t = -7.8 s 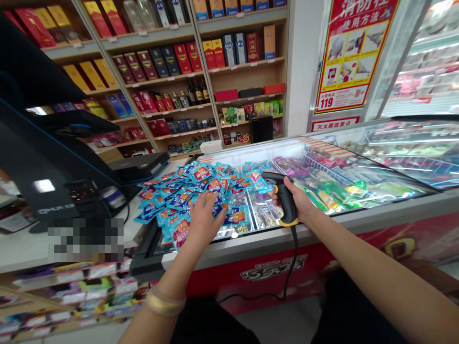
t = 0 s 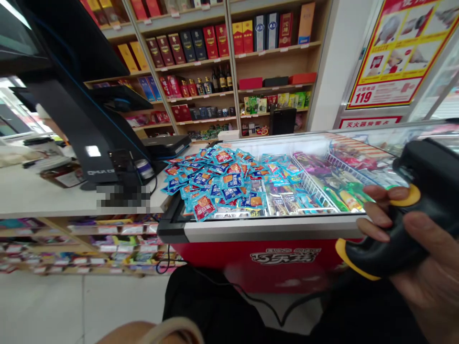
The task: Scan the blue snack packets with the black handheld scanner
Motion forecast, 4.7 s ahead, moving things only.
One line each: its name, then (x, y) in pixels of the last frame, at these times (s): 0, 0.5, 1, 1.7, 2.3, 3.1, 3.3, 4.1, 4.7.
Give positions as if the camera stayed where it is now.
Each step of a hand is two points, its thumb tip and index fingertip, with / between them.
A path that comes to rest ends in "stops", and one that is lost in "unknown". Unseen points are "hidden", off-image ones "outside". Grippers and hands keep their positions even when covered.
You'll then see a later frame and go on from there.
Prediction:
black and yellow handheld scanner: (415, 212) (322, 191) (300, 196) (298, 198) (300, 199) (299, 200) (302, 196) (369, 185) (298, 200)
blue snack packet with red label: (204, 207) (204, 207) (194, 203) (255, 179) (257, 180) (259, 178) (257, 180) (333, 176) (332, 178)
right hand: (391, 212)/(391, 199) (309, 183)/(311, 183) (292, 184)/(290, 190) (291, 183)/(287, 190) (291, 184)/(287, 192) (290, 186)/(287, 193) (296, 182)/(293, 188) (364, 174)/(362, 176) (291, 184)/(289, 190)

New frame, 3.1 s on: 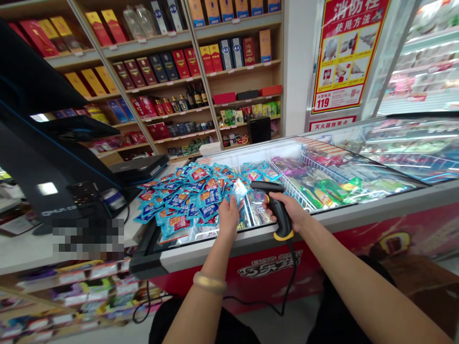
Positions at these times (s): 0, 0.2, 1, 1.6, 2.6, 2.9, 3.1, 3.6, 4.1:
black and yellow handheld scanner: (278, 207) (279, 203) (336, 183) (276, 207) (278, 207) (278, 207) (278, 208) (276, 211) (294, 197)
blue snack packet with red label: (237, 191) (237, 193) (306, 179) stops
blue snack packet with navy label: hidden hidden hidden (235, 214) (247, 215) (242, 206) (236, 201) (235, 198) (251, 186)
left hand: (234, 194)/(237, 195) (237, 194)/(240, 194) (316, 187)/(299, 174) (229, 226)/(236, 204) (243, 207)/(237, 199) (247, 214)/(238, 204) (238, 206)/(233, 198) (237, 204)/(232, 197) (248, 194)/(249, 186)
right hand: (267, 195)/(266, 202) (272, 190)/(270, 197) (330, 173)/(328, 176) (268, 192)/(266, 198) (268, 195)/(267, 202) (268, 195)/(267, 203) (267, 196)/(266, 205) (266, 199)/(265, 207) (287, 184)/(283, 190)

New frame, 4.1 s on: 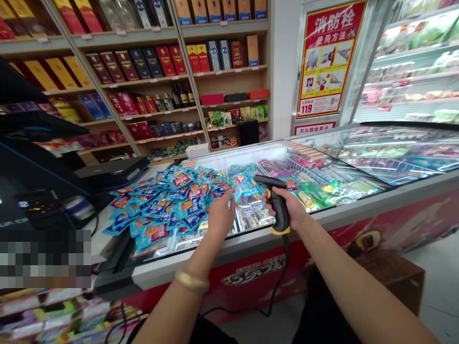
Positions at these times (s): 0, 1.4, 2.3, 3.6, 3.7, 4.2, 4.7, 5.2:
black and yellow handheld scanner: (278, 203) (254, 209) (247, 221) (308, 191) (314, 188) (315, 188) (259, 206) (257, 213)
blue snack packet with navy label: (235, 192) (278, 183) (278, 183) hidden hidden hidden hidden hidden
blue snack packet with navy label: hidden (195, 207) (195, 206) (261, 180) (278, 180) (282, 181) stops
left hand: (233, 200)/(235, 191) (201, 214)/(196, 201) (201, 210)/(196, 209) (253, 186)/(253, 177) (265, 183)/(267, 174) (277, 193)/(270, 174) (209, 218)/(194, 198) (193, 216)/(191, 202)
right hand: (271, 189)/(268, 195) (247, 196)/(244, 202) (235, 210)/(236, 219) (303, 179)/(299, 184) (310, 176)/(306, 182) (312, 176)/(307, 181) (252, 193)/(250, 200) (247, 199)/(245, 207)

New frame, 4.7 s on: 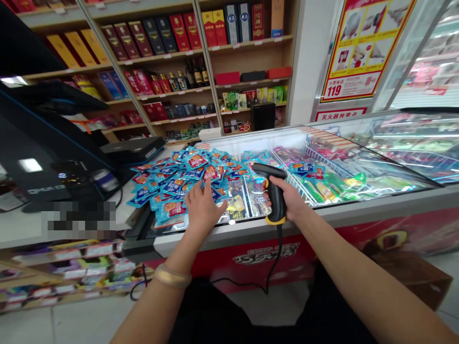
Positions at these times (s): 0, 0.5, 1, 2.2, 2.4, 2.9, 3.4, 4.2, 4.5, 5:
black and yellow handheld scanner: (275, 191) (273, 198) (273, 201) (295, 189) (328, 177) (336, 174) (287, 184) (273, 194) (270, 198) (270, 198)
blue snack packet with navy label: (203, 195) (201, 195) (210, 183) (241, 175) (286, 164) (304, 165) (303, 165) stops
blue snack packet with red label: hidden hidden hidden hidden hidden hidden (219, 170) (224, 183) (227, 183) (229, 182)
left hand: (222, 200)/(208, 179) (208, 196)/(206, 183) (204, 190)/(206, 196) (241, 181)/(244, 171) (278, 170)/(287, 161) (303, 176)/(299, 160) (221, 176)/(218, 163) (219, 181)/(215, 193) (223, 182)/(218, 195) (223, 182)/(219, 194)
right hand: (270, 177)/(267, 185) (263, 183)/(261, 191) (262, 187)/(260, 196) (290, 174)/(285, 181) (324, 163)/(319, 169) (333, 161)/(328, 167) (281, 169)/(279, 177) (266, 180)/(262, 187) (261, 184)/(258, 192) (261, 183)/(258, 191)

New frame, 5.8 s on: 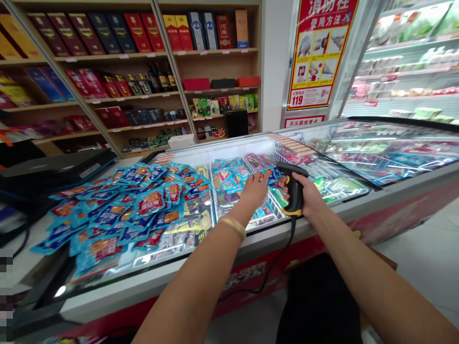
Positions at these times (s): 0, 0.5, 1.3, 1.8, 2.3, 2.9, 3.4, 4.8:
black and yellow handheld scanner: (293, 187) (263, 197) (244, 215) (238, 221) (252, 209) (292, 183) (288, 184) (235, 225)
blue snack packet with red label: (266, 175) (260, 178) (247, 187) (247, 187) hidden hidden hidden hidden
blue snack packet with red label: (151, 203) (162, 202) (178, 201) (189, 205) (192, 194) (263, 178) (258, 181) (258, 181)
blue snack packet with red label: hidden hidden (160, 205) (160, 205) (160, 205) (160, 205) (160, 205) (177, 204)
left hand: (268, 188)/(268, 173) (187, 194)/(177, 176) (176, 206)/(181, 212) (189, 212)/(192, 207) (194, 202)/(196, 189) (268, 187)/(264, 174) (238, 187)/(236, 170) (189, 211)/(185, 208)
right hand: (290, 175)/(288, 180) (264, 182)/(260, 188) (237, 200)/(234, 209) (230, 208)/(228, 217) (246, 194)/(241, 201) (288, 170)/(286, 175) (283, 170)/(279, 176) (223, 210)/(221, 220)

